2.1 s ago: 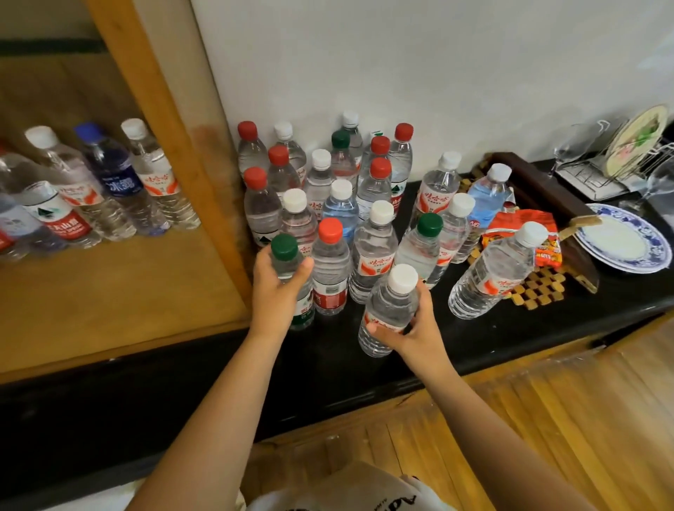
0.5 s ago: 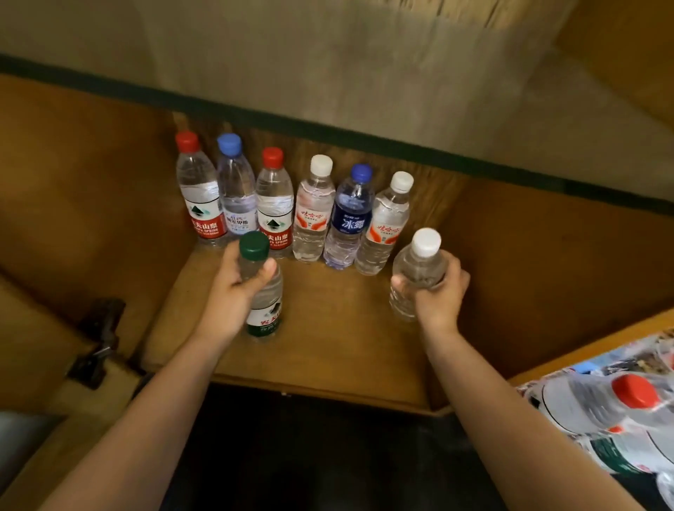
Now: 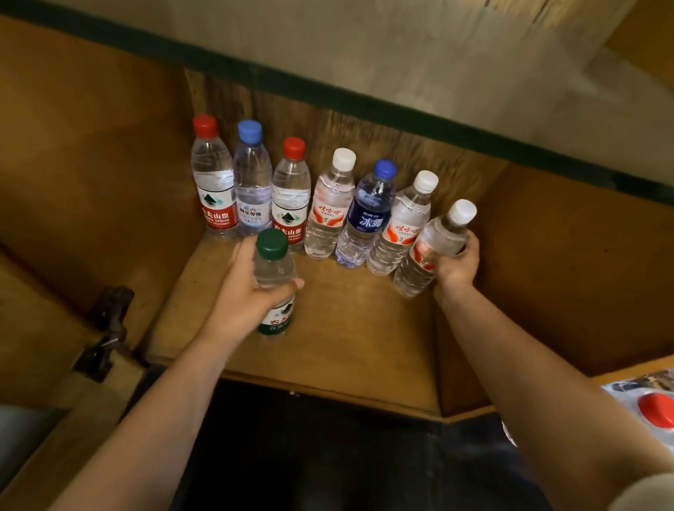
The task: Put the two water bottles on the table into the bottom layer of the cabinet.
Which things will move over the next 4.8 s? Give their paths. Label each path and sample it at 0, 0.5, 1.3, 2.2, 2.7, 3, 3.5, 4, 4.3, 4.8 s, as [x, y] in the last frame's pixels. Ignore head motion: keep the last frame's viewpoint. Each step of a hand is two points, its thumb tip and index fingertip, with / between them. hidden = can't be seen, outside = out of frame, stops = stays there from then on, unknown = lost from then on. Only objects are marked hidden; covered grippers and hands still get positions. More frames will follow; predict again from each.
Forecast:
green-capped water bottle: [274, 282] [271, 280] [209, 206] [201, 199] [200, 201] [197, 198] [197, 198] [196, 196] [196, 204] [196, 204]
white-capped water bottle with red label: [434, 249] [437, 246] [442, 233] stops
left hand: [307, 282]/[283, 237] [288, 320]/[253, 288] [220, 251]/[190, 221] [233, 245]/[185, 227] [245, 259]/[194, 240] [234, 254]/[192, 224] [231, 251]/[188, 227] [228, 249]/[186, 228] [244, 277]/[225, 254] [409, 428]/[429, 411]
right hand: [424, 243]/[450, 226] [416, 259]/[431, 268] [430, 247]/[435, 245] [431, 250]/[445, 246] [434, 249]/[445, 243] [435, 251]/[445, 246] [445, 247]/[441, 250] [443, 241]/[428, 243] [431, 257]/[447, 265] [495, 500]/[482, 481]

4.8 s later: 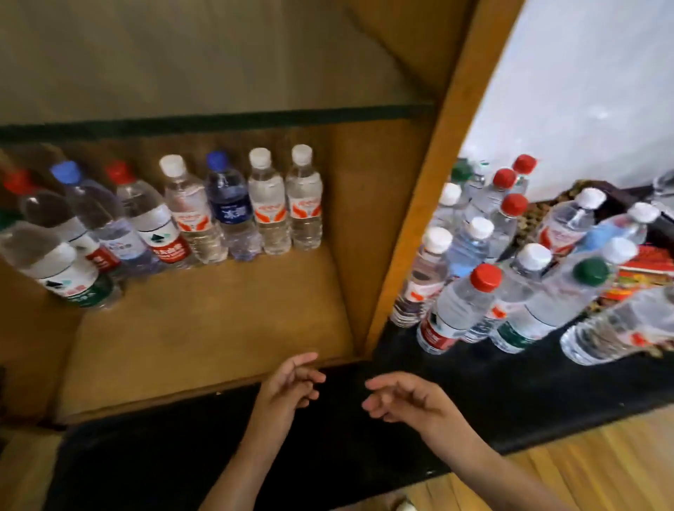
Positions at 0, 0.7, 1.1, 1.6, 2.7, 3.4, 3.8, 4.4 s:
red-capped water bottle: [458, 309] [492, 312] [498, 312] [511, 349] [473, 414] [101, 331] [79, 291] [97, 290]
white-capped water bottle with red label: [623, 327] [623, 327] [628, 319] [620, 343] [502, 379] [290, 369] [184, 295] [181, 289]
left hand: [308, 378]/[320, 357] [486, 337]/[442, 291] [499, 299]/[458, 276] [495, 339]/[462, 307] [461, 409]/[434, 358] [165, 330]/[114, 298] [141, 292]/[92, 266] [138, 332]/[137, 337]
right hand: [382, 405]/[364, 394] [633, 359]/[658, 353] [613, 328]/[651, 296] [605, 357]/[634, 319] [479, 407]/[504, 342] [271, 407]/[299, 337] [170, 325]/[206, 265] [187, 326]/[216, 272]

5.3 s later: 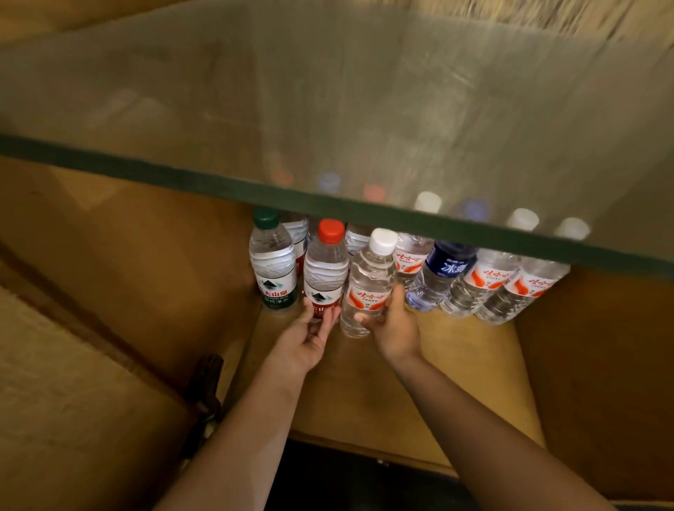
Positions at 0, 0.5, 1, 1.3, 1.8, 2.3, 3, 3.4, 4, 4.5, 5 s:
red-capped water bottle: [326, 269] [324, 265] [318, 263] [321, 261] [322, 261] [321, 264] [309, 270] stops
white-capped water bottle with red label: [370, 282] [366, 275] [361, 274] [363, 274] [363, 274] [363, 273] [353, 274] stops
left hand: [321, 297]/[329, 302] [320, 295]/[328, 300] [314, 291]/[324, 297] [309, 279]/[326, 296] [314, 285]/[321, 291] [323, 304]/[331, 312] outside outside/[657, 433] outside outside outside
right hand: [355, 313]/[380, 281] [353, 307]/[379, 271] [350, 304]/[373, 271] [351, 305]/[374, 277] [346, 306]/[375, 276] [350, 312]/[382, 274] outside outside outside outside outside

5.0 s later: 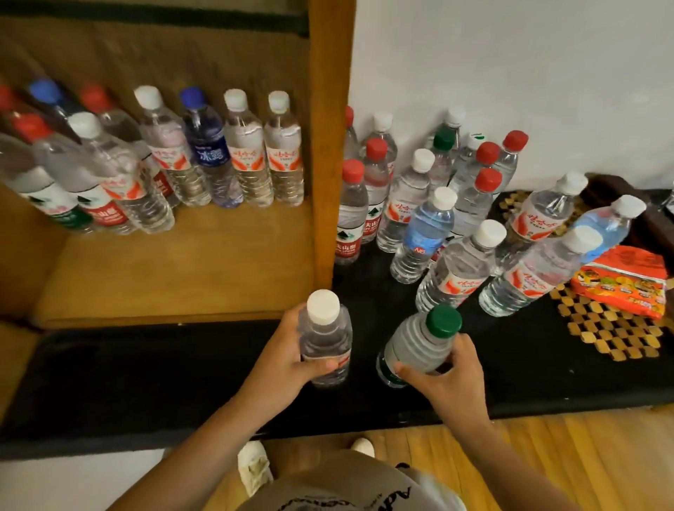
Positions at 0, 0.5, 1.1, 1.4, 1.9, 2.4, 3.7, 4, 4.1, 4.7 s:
white-capped water bottle with red label: [325, 338] [158, 260] [154, 209] [157, 204] [165, 199] [161, 170] stops
green-capped water bottle: [418, 346] [236, 278] [223, 230] [216, 210] [213, 189] [208, 177] [203, 180] stops
left hand: [341, 359]/[325, 303] [177, 282]/[146, 234] [167, 227]/[143, 180] [161, 222]/[141, 187] [162, 228]/[180, 225] [162, 199]/[168, 199] [207, 276]/[212, 270] [274, 349]/[283, 346] [306, 363]/[316, 360] [467, 310]/[453, 258]
right hand: [392, 369]/[421, 331] [217, 311]/[234, 265] [202, 252]/[230, 216] [194, 231]/[225, 197] [191, 209]/[225, 182] [186, 200]/[220, 173] [235, 277]/[236, 254] [323, 344]/[315, 328] [370, 354]/[364, 339] [522, 307]/[561, 289]

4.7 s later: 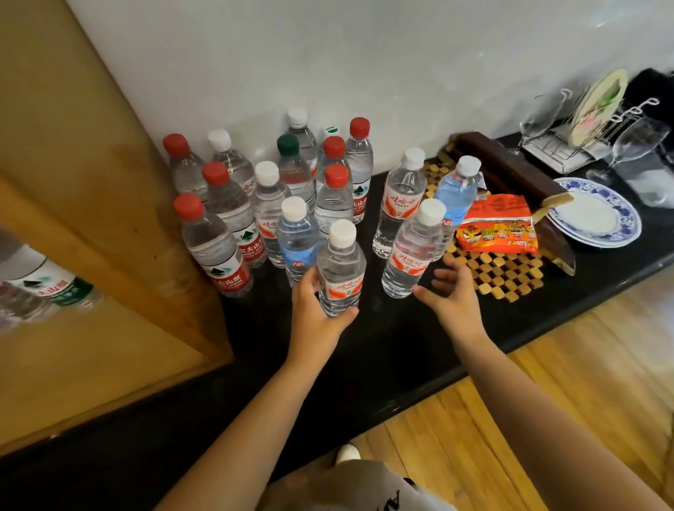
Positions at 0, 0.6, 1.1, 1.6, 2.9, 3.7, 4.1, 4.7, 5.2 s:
white-capped water bottle with red label: [340, 269] [338, 275] [304, 347] [130, 392] [58, 333] [74, 255] [72, 246] [69, 245] [59, 234]
white-capped water bottle with red label: [413, 249] [413, 253] [361, 331] [188, 404] [108, 324] [130, 250] [134, 232] [128, 232] [123, 219]
left hand: [358, 310]/[328, 263] [362, 288]/[330, 248] [317, 372]/[292, 322] [125, 428]/[105, 366] [37, 380]/[9, 351] [68, 298]/[64, 290] [73, 275]/[64, 271] [66, 270]/[69, 267] [59, 266]/[83, 254]
right hand: [410, 287]/[440, 258] [398, 264]/[422, 227] [346, 359]/[361, 302] [162, 448]/[180, 369] [97, 351]/[142, 315] [131, 265]/[149, 249] [136, 246]/[152, 233] [126, 245]/[140, 243] [122, 239]/[139, 238]

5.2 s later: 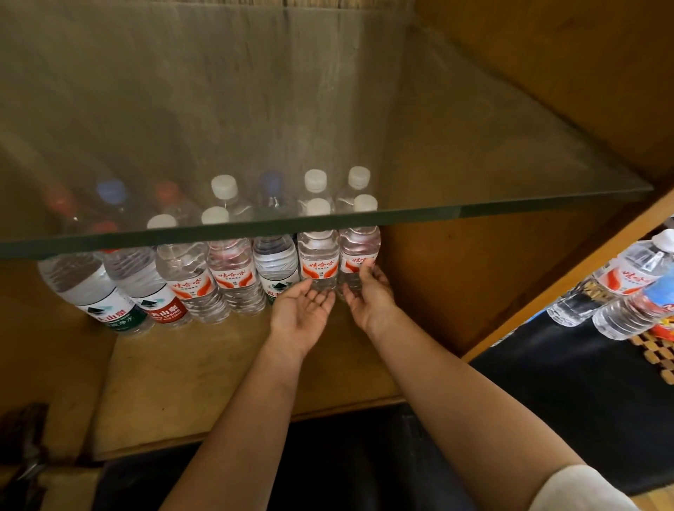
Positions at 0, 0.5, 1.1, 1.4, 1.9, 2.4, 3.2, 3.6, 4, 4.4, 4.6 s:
red-capped water bottle: hidden hidden [434, 284] [434, 284] [435, 280] [467, 330] [495, 398] [456, 423] [258, 437] [144, 366] [138, 365]
red-capped water bottle: [567, 278] [567, 278] [567, 278] [567, 278] [571, 281] [599, 308] [612, 408] [562, 446] [392, 453] [258, 376] [241, 368]
left hand: [316, 277]/[327, 269] [316, 311]/[318, 299] [441, 459]/[453, 450] [488, 387]/[458, 345] [472, 265]/[428, 236] [512, 322]/[484, 299] [547, 422]/[517, 372] [500, 451]/[468, 399] [298, 460]/[244, 412] [177, 380]/[112, 343] [167, 378]/[101, 342]
right hand: [357, 261]/[358, 261] [338, 305]/[356, 286] [541, 463]/[528, 445] [595, 418]/[577, 399] [557, 274]/[566, 246] [588, 310]/[585, 285] [596, 441]/[593, 380] [529, 482]/[553, 422] [377, 495]/[387, 422] [241, 417]/[261, 352] [224, 405]/[242, 345]

